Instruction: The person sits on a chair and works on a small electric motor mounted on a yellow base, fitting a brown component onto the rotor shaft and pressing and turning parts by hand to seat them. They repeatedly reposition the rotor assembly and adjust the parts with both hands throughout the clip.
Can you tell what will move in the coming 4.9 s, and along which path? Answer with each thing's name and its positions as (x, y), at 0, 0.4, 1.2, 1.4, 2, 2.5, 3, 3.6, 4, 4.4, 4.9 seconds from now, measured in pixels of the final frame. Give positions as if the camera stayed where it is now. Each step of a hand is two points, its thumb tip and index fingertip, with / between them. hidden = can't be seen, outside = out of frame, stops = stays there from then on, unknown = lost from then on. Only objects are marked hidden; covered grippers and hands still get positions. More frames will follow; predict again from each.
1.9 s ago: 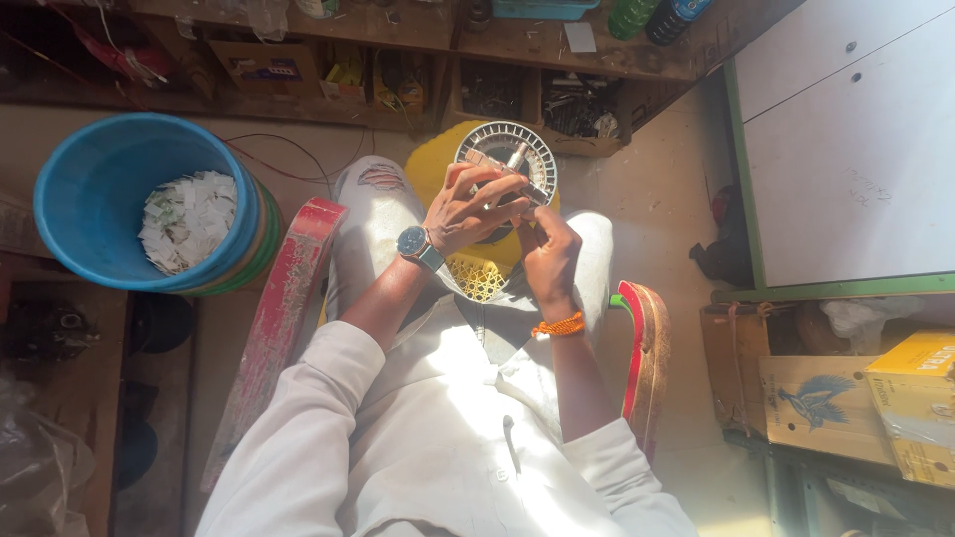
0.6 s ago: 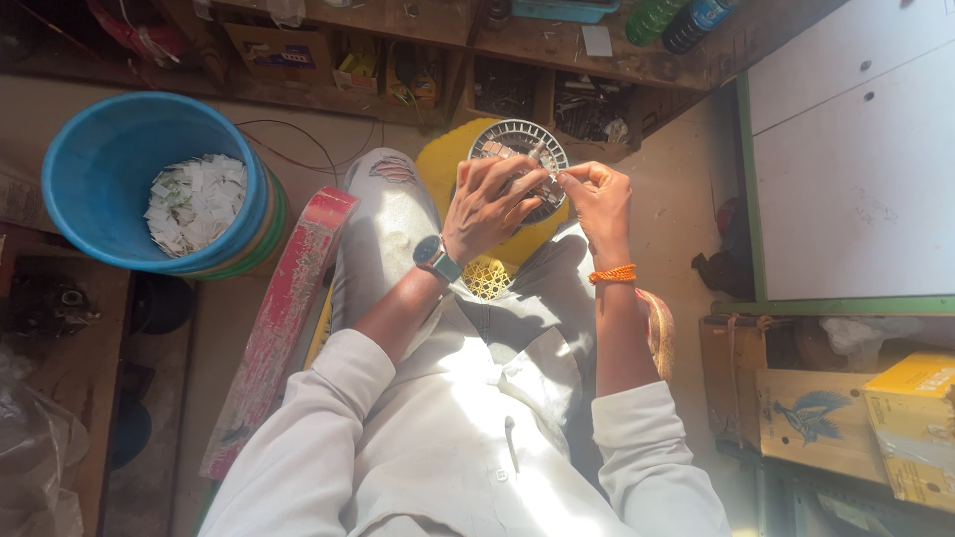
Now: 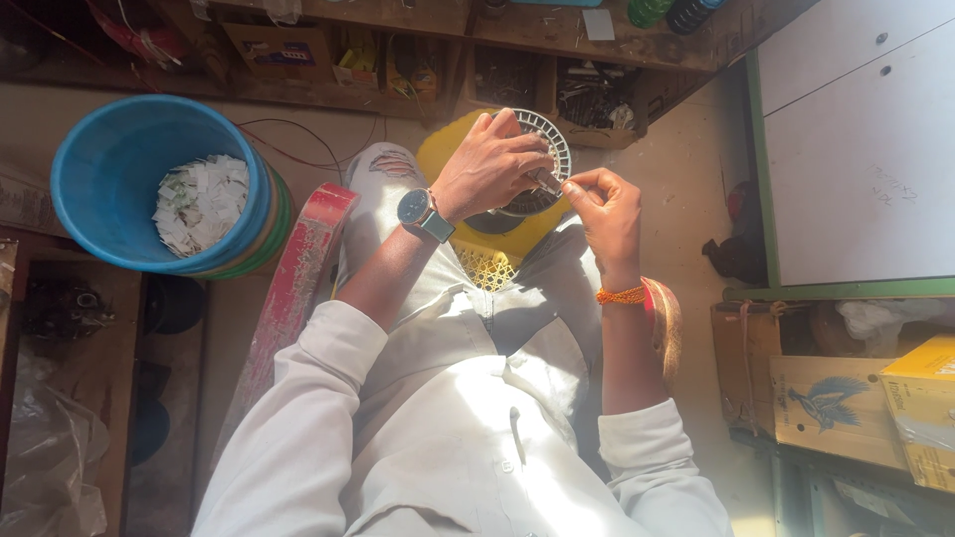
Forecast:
left hand: (535, 190)/(549, 167) (533, 191)/(547, 168) (519, 211)/(529, 204) (517, 193)/(508, 190) (524, 183)/(522, 173) (540, 192)/(549, 168) (523, 200)/(544, 177) (518, 182)/(510, 180) (521, 184)/(521, 169) (541, 192)/(548, 165) (530, 196)/(544, 173)
right hand: (566, 188)/(568, 186) (547, 205)/(548, 195) (524, 226)/(524, 221) (536, 204)/(538, 199) (553, 159)/(554, 160) (560, 192)/(563, 193) (529, 209)/(527, 198) (536, 161)/(541, 158) (548, 158)/(549, 157) (557, 184)/(558, 185) (531, 200)/(537, 196)

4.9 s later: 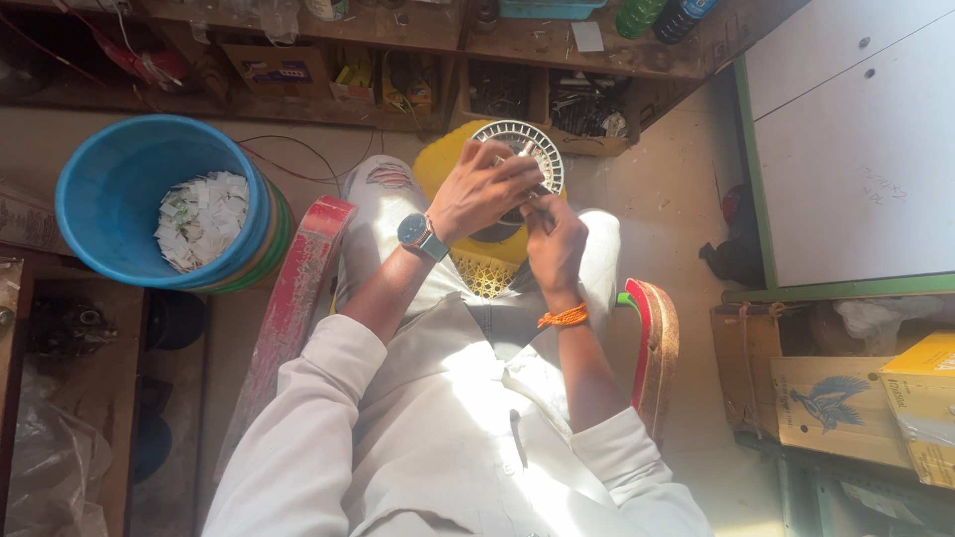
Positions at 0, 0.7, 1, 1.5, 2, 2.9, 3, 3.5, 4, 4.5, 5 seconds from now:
left hand: (525, 203)/(539, 181) (516, 187)/(513, 185) (519, 186)/(513, 178) (534, 199)/(542, 172) (532, 199)/(540, 173) (519, 209)/(513, 201) (516, 196)/(509, 192) (517, 189)/(510, 185) (535, 198)/(545, 171) (529, 197)/(540, 173) (515, 202)/(508, 196)
right hand: (526, 208)/(532, 203) (536, 159)/(538, 155) (540, 164)/(541, 162) (556, 195)/(557, 194) (549, 200)/(551, 199) (524, 223)/(526, 214) (531, 202)/(535, 194) (541, 160)/(545, 157) (563, 188)/(565, 182) (529, 206)/(536, 201) (528, 212)/(529, 205)

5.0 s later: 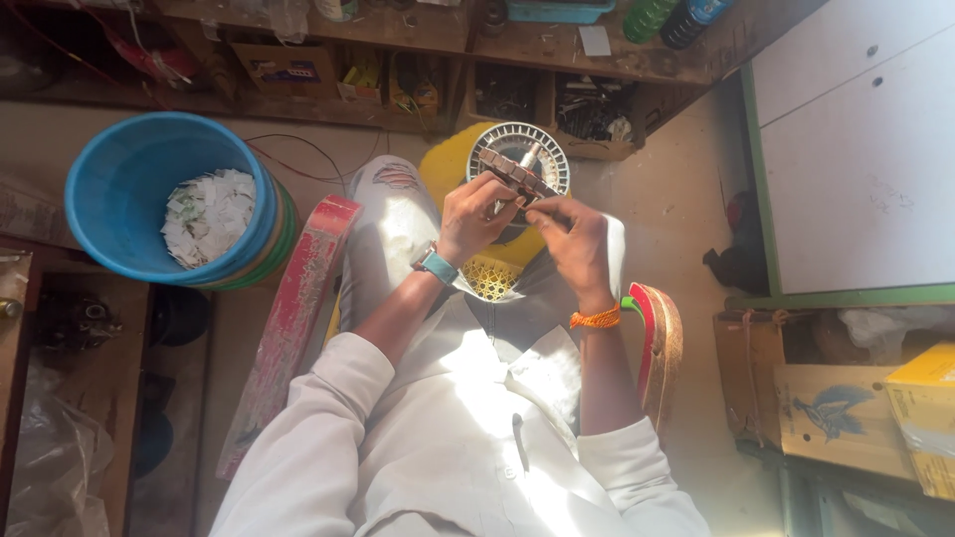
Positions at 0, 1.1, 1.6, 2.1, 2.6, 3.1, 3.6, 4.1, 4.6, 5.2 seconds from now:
left hand: (520, 204)/(513, 199) (539, 202)/(547, 179) (539, 202)/(546, 179) (523, 215)/(520, 206) (520, 190)/(513, 188) (526, 198)/(527, 174) (536, 201)/(546, 176) (516, 218)/(539, 206) (527, 201)/(521, 197) (524, 188)/(519, 189)
right hand: (533, 215)/(534, 207) (559, 199)/(559, 198) (549, 205)/(551, 202) (533, 224)/(535, 218) (542, 171)/(547, 169) (554, 176)/(553, 177) (549, 208)/(552, 206) (528, 232)/(531, 226) (559, 207)/(561, 198) (542, 155)/(545, 152)

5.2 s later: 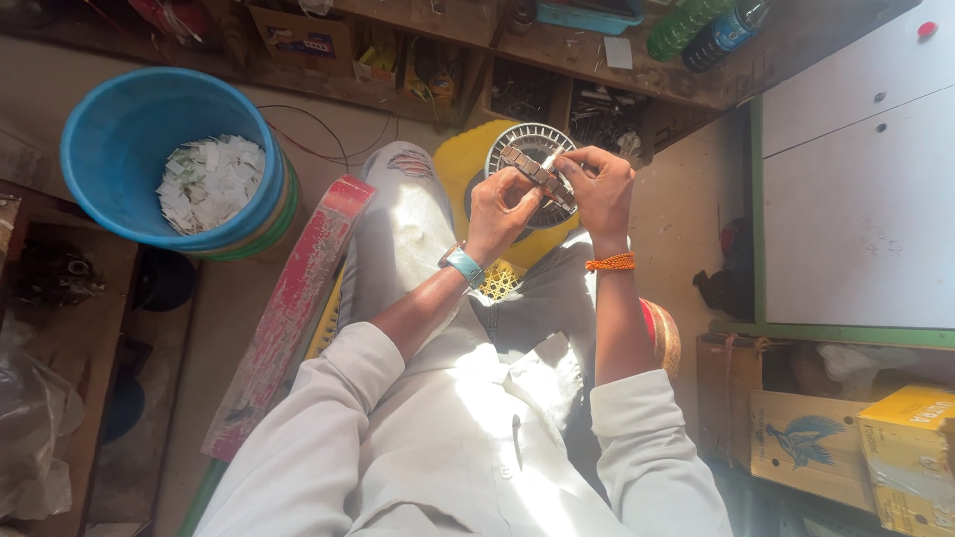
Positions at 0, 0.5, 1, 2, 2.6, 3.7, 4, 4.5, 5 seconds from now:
left hand: (538, 192)/(533, 191) (555, 204)/(566, 182) (553, 207)/(563, 183) (534, 193)/(527, 190) (552, 208)/(566, 178) (531, 222)/(553, 211) (533, 198)/(525, 195) (536, 193)/(530, 186) (554, 204)/(566, 185)
right hand: (560, 161)/(563, 159) (577, 199)/(575, 197) (552, 212)/(557, 212) (566, 168)/(568, 164) (579, 194)/(579, 189) (538, 224)/(544, 218) (559, 203)/(563, 199) (565, 172)/(566, 172) (564, 209)/(566, 209)

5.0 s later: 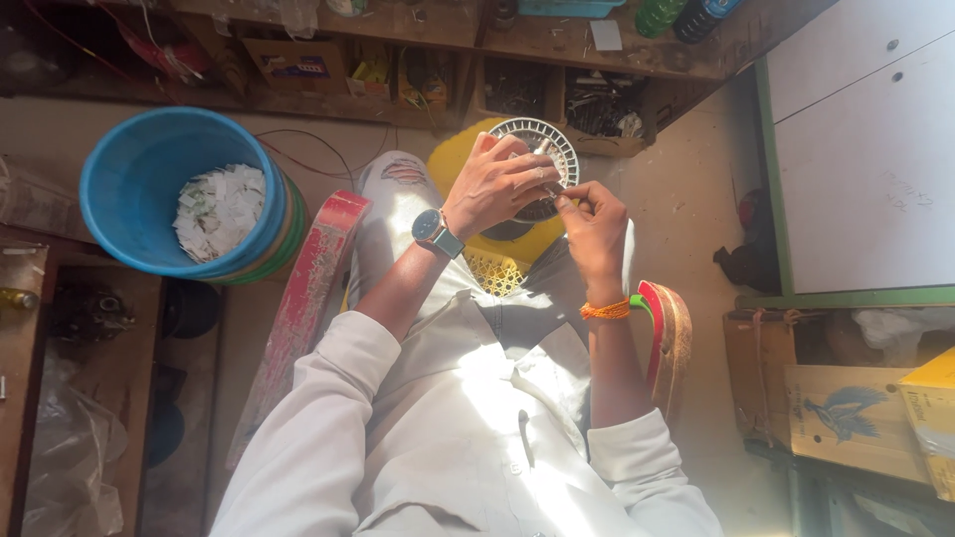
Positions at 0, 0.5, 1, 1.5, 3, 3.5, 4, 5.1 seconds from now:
left hand: (549, 195)/(558, 175) (545, 200)/(555, 175) (529, 215)/(540, 202) (541, 199)/(533, 194) (529, 208)/(521, 205) (538, 203)/(533, 199) (534, 190)/(531, 190) (532, 205)/(546, 177)
right hand: (560, 200)/(563, 199) (565, 201)/(567, 201) (536, 222)/(535, 209) (557, 202)/(560, 198) (560, 236)/(559, 207) (554, 199)/(552, 199) (552, 162)/(554, 163) (552, 204)/(555, 203)

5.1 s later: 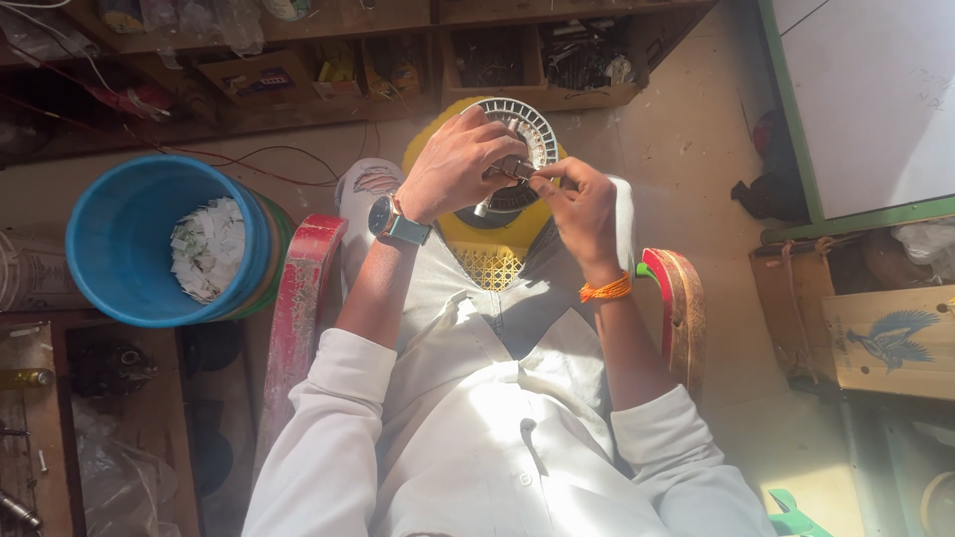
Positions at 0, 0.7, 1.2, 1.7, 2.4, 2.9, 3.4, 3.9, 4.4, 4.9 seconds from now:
left hand: (514, 188)/(523, 155) (509, 186)/(521, 155) (507, 185)/(521, 154) (511, 196)/(504, 184) (522, 186)/(526, 159) (521, 184)/(530, 155) (520, 180)/(513, 177) (515, 168)/(508, 168) (528, 179)/(531, 149) (509, 194)/(519, 173)
right hand: (535, 182)/(539, 180) (531, 185)/(535, 186) (524, 197)/(526, 191) (517, 198)/(519, 192) (545, 150)/(546, 150) (531, 186)/(533, 180) (521, 168)/(525, 164) (521, 136)/(525, 137) (543, 161)/(545, 162) (517, 198)/(519, 191)

